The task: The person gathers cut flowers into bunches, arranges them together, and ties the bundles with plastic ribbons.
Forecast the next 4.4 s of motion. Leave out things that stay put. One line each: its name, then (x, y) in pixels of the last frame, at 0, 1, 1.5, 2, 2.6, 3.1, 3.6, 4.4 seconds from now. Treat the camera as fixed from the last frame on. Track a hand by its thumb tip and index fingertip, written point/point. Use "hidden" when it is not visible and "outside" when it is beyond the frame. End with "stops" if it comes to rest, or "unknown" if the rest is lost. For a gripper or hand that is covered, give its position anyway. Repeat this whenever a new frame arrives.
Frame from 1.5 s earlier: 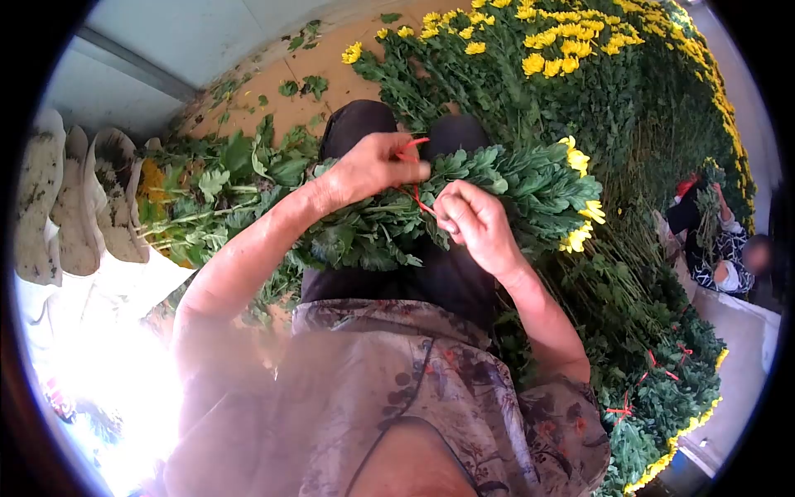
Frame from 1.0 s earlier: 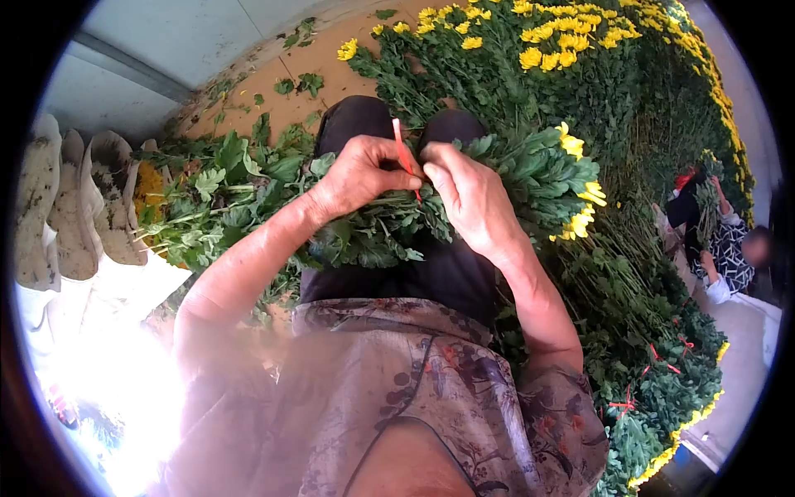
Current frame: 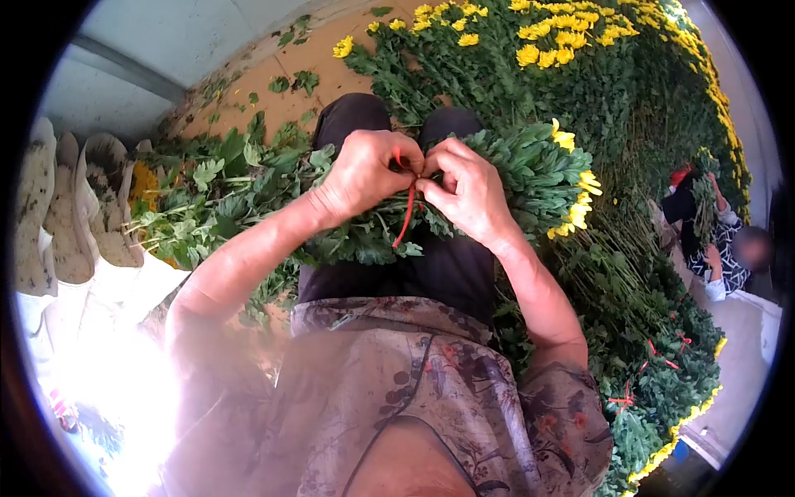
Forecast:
bunch of yellow chrysanthemums: (379, 203) (337, 193) (383, 152) (488, 158) (580, 195) (668, 303) (639, 323) (615, 327)
single red plastic ribbon: (412, 186) (419, 184) (537, 200) (625, 220) (637, 221) (708, 351) (663, 360) (649, 352)
left hand: (407, 177)/(415, 164) (388, 228)/(397, 210) (502, 197)/(511, 154) (240, 208)/(203, 135) (254, 164)/(247, 154) (441, 42)/(450, 14) (411, 80)/(426, 61) (400, 77)/(392, 65)
right hand: (425, 182)/(427, 169) (441, 164)/(444, 137) (535, 174)/(523, 143) (618, 205)/(609, 175) (648, 233)/(638, 204) (701, 353)/(696, 343) (661, 361)/(660, 364) (521, 268)/(519, 264)

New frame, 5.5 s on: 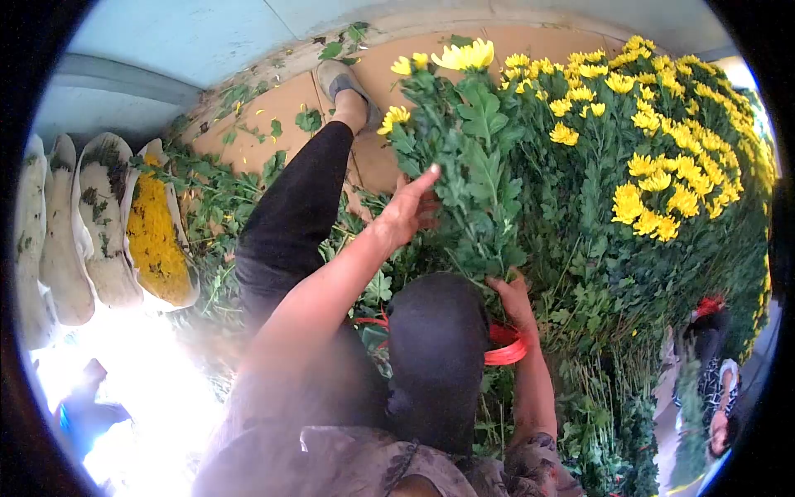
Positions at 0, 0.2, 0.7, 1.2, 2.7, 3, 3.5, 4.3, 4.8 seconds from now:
bunch of yellow chrysanthemums: (435, 180) (425, 198) (430, 199) (443, 179) (443, 170) (459, 149) (400, 113) (460, 154) (418, 150)
bundle of red plastic ribbons: (503, 348) (503, 348) (503, 348) (503, 348) (503, 348) (554, 440) (524, 295) (501, 324) (501, 324)
left hand: (434, 165)/(418, 176) (398, 172)/(389, 174) (430, 185)/(438, 190) (460, 199)/(455, 181) (463, 194)/(449, 177) (480, 177)/(464, 153) (403, 89)/(413, 81) (472, 153)/(474, 143) (425, 149)/(433, 146)
right hand: (488, 278)/(489, 267) (486, 289)/(488, 279) (485, 265)/(483, 274) (492, 256)/(493, 266) (500, 296)/(501, 274) (626, 433)/(689, 420) (508, 289)/(541, 260) (640, 267)/(663, 252) (625, 249)/(670, 239)

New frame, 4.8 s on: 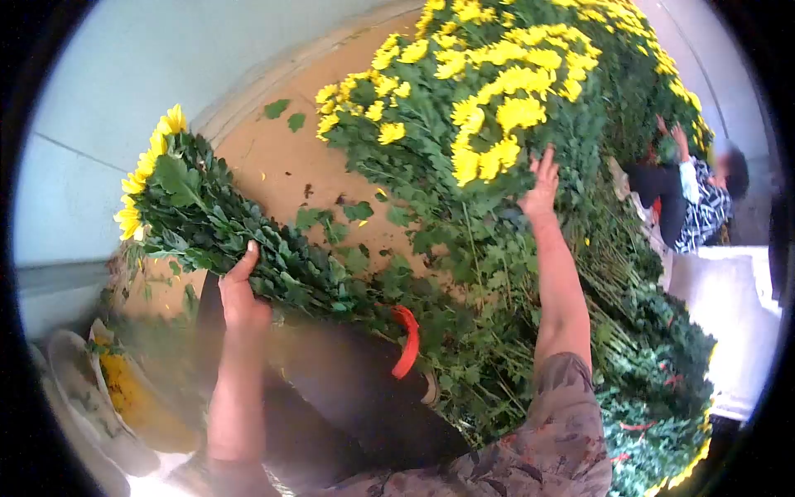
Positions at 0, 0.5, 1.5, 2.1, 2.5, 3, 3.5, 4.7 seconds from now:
bunch of yellow chrysanthemums: (248, 242) (229, 246) (216, 245) (222, 243) (218, 245) (223, 247) (232, 247) (223, 245)
few yellow chrysanthemum stems: hidden hidden hidden hidden hidden (494, 174) (566, 158) (325, 233)
left hand: (247, 241)/(256, 232) (229, 243)/(230, 227) (213, 244)/(224, 232) (221, 240)/(226, 227) (219, 240)/(224, 228) (220, 240)/(224, 226) (224, 238)/(223, 223) (231, 238)/(221, 222)
right hand: (507, 189)/(545, 149) (521, 216)/(548, 180) (534, 167)/(557, 160) (513, 217)/(523, 199) (563, 186)/(582, 168) (477, 201)/(479, 185) (550, 135)/(551, 141) (327, 240)/(322, 204)

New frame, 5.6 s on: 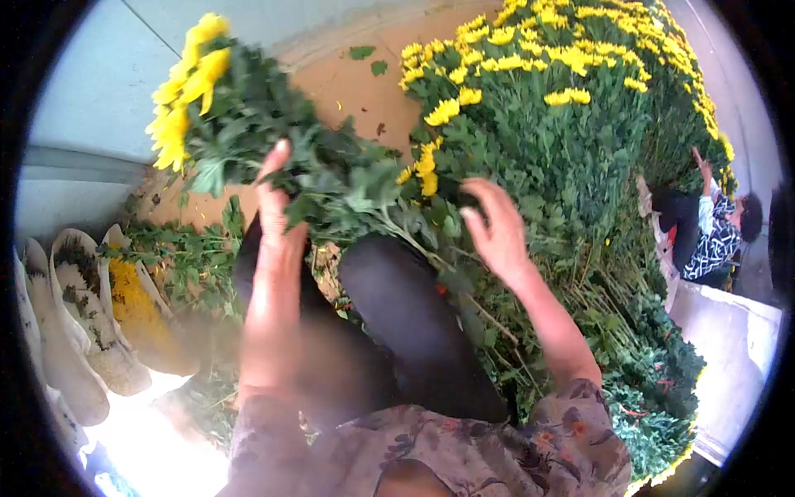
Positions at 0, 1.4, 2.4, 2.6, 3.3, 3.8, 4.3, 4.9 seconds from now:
bunch of yellow chrysanthemums: (286, 155) (314, 180) (316, 176) (317, 175) (328, 164) (325, 160) (323, 167) (316, 174)
few yellow chrysanthemum stems: (329, 186) (357, 201) (361, 200) (362, 200) (366, 186) (367, 187) (364, 191) (359, 197)
left hand: (277, 144)/(296, 135) (295, 165)/(316, 156) unknown
right hand: (463, 213)/(471, 186) (487, 223)/(484, 186) (503, 176)/(516, 182) (463, 220)/(471, 210) (504, 157)/(507, 153) (506, 141)/(522, 138) (471, 208)/(481, 170) (483, 184)/(490, 172)

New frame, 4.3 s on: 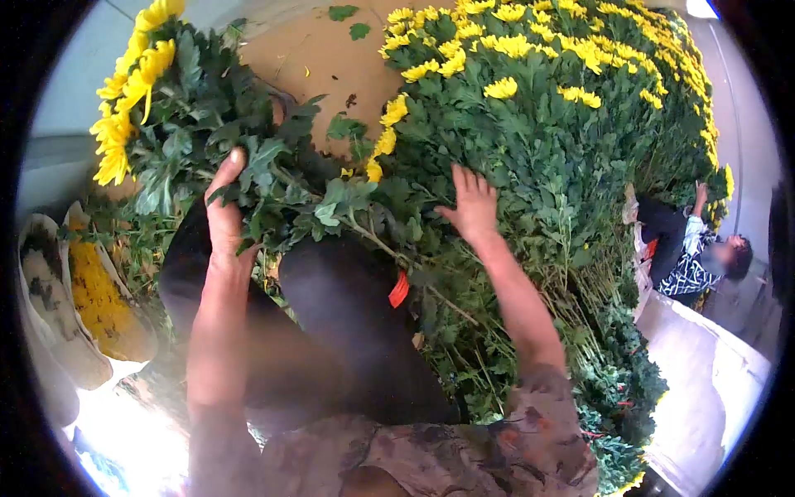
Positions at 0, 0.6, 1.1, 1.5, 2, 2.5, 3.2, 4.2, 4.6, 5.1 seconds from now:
bunch of yellow chrysanthemums: (255, 162) (249, 169) (260, 165) (263, 164) (262, 158) (266, 161) (266, 159) (265, 158) (266, 138) (258, 126)
few yellow chrysanthemum stems: (304, 193) (301, 196) (307, 192) (308, 191) (309, 187) (313, 190) (312, 187) (315, 191) (309, 163) hidden
yellow chrysanthemum stem: hidden hidden hidden hidden hidden hidden (523, 195) (504, 170) (504, 177) (329, 135)
left hand: (235, 151)/(259, 137) (222, 154)/(246, 143) (227, 150)/(251, 139) (236, 147)/(259, 131) (243, 146)/(264, 137) (244, 142)/(266, 132) (243, 146)/(265, 137) (249, 143)/(272, 132) (274, 143)/(267, 131) (271, 132)/(268, 124)
right hand: (442, 204)/(460, 163) (461, 176)/(471, 163) (501, 169)/(498, 171) (474, 176)/(476, 170) (493, 167)/(504, 156) (494, 173)/(505, 157) (507, 170)/(512, 153) (478, 163)/(493, 146) (514, 157)/(517, 142) (336, 156)/(366, 113)

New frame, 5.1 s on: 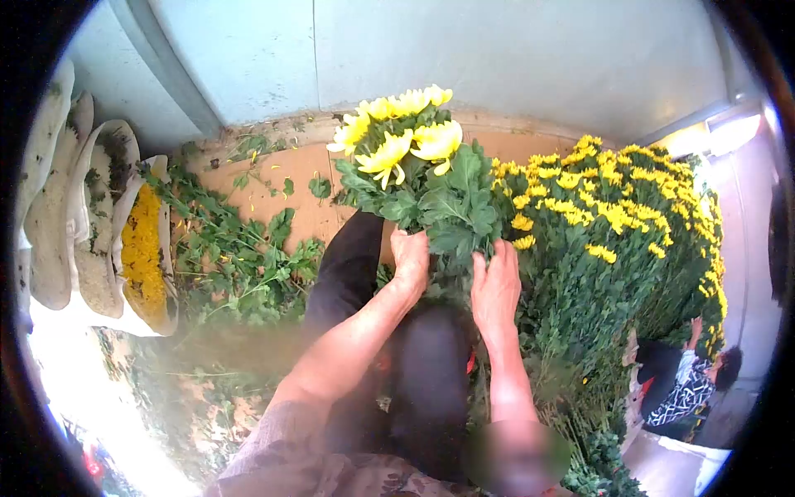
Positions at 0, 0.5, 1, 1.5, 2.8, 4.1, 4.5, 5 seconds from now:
bunch of yellow chrysanthemums: (429, 217) (463, 222) (454, 228) (464, 221) (382, 274) (407, 272) (409, 254) (402, 245)
yellow chrysanthemum stem: (475, 242) (491, 243) (474, 245) (484, 243) hidden hidden hidden hidden
few yellow chrysanthemum stems: hidden hidden hidden hidden (536, 277) (477, 300) (529, 270) (460, 278)
left hand: (433, 225)/(428, 218) (464, 229)/(460, 219) (467, 240)/(466, 231) (462, 235)/(452, 214) (372, 284)/(381, 246) (413, 269)/(426, 265) (424, 268)/(415, 254) (409, 244)/(433, 236)
right hand: (476, 256)/(497, 238) (481, 260)/(495, 255) (470, 280)/(509, 240) (477, 261)/(492, 237) (527, 278)/(547, 267) (465, 319)/(472, 307) (535, 284)/(546, 272) (460, 307)/(465, 290)

